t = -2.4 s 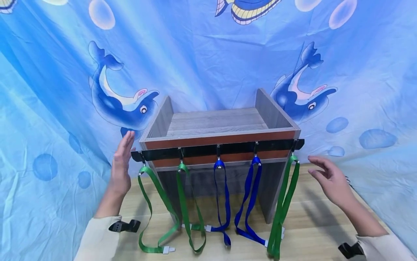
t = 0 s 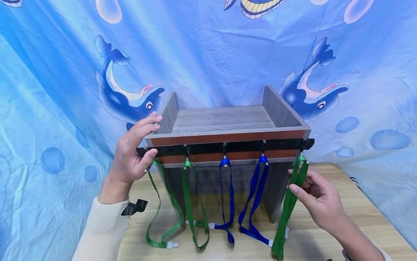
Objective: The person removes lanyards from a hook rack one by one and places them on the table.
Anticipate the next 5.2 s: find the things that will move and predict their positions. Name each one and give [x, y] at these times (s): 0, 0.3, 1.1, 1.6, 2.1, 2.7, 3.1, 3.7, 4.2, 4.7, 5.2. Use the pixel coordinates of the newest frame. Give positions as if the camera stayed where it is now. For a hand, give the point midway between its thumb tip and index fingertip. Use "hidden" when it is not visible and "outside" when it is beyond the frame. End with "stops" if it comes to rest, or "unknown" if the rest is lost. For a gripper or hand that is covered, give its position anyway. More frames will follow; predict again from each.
green lanyard: [290, 203] [292, 205] [317, 203] [348, 187] [356, 169] [355, 152] [336, 149] [334, 140] [312, 171] [307, 179] [307, 179]
right hand: [290, 180] [288, 182] [321, 166] [352, 148] [374, 127] [384, 114] [360, 120] [355, 114] [326, 146] [314, 174] [312, 164]

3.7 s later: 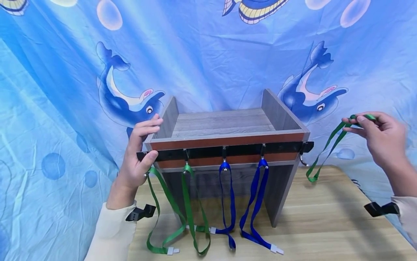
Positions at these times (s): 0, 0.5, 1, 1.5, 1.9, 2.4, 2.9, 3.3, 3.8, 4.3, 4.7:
green lanyard: [332, 144] [313, 174] [307, 183] stops
blue lanyard: [255, 203] [255, 203] [255, 203] [255, 203] [255, 203] [255, 203] [255, 203] [255, 203] [255, 203] [255, 202] [273, 204]
right hand: [354, 116] [326, 148] [315, 177] [313, 166] [315, 156] [315, 152] [324, 153] [316, 173] [270, 187] [252, 191] [266, 194]

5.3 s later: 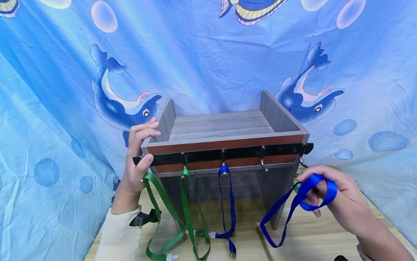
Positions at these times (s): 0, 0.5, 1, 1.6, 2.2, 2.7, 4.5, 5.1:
blue lanyard: [296, 201] [325, 178] [324, 159] [318, 159] [305, 174] [300, 182] [307, 183] [307, 183]
right hand: [308, 179] [343, 157] [342, 138] [326, 140] [309, 164] [305, 183] [315, 197] [247, 193]

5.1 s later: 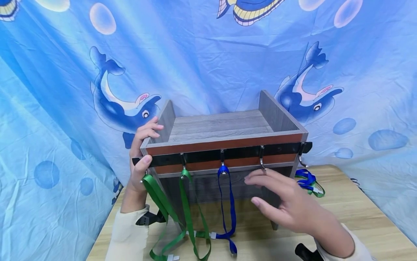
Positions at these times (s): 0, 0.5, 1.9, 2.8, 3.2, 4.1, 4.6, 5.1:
blue lanyard: [227, 209] [227, 209] [231, 210] [240, 214] [249, 212] [277, 214] [296, 206] [300, 203]
right hand: [247, 193] [231, 188] [215, 196] [228, 196] [239, 193] [271, 200] [294, 192] [305, 190]

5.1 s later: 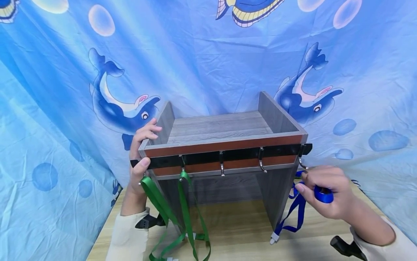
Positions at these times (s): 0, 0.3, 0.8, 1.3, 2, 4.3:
blue lanyard: [300, 205] [308, 190] [317, 168] [317, 182] [326, 180] [360, 225]
right hand: [305, 192] [321, 171] [334, 143] [315, 162] [335, 165] [333, 184]

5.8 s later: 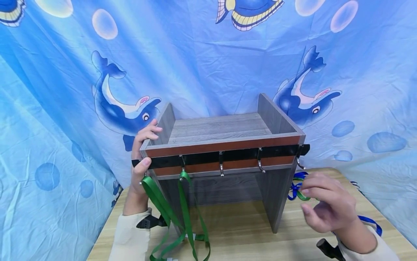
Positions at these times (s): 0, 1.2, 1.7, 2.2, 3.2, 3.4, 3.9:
green lanyard: [192, 216] [192, 216] [192, 216] [193, 208] [243, 207] [251, 210] [286, 207]

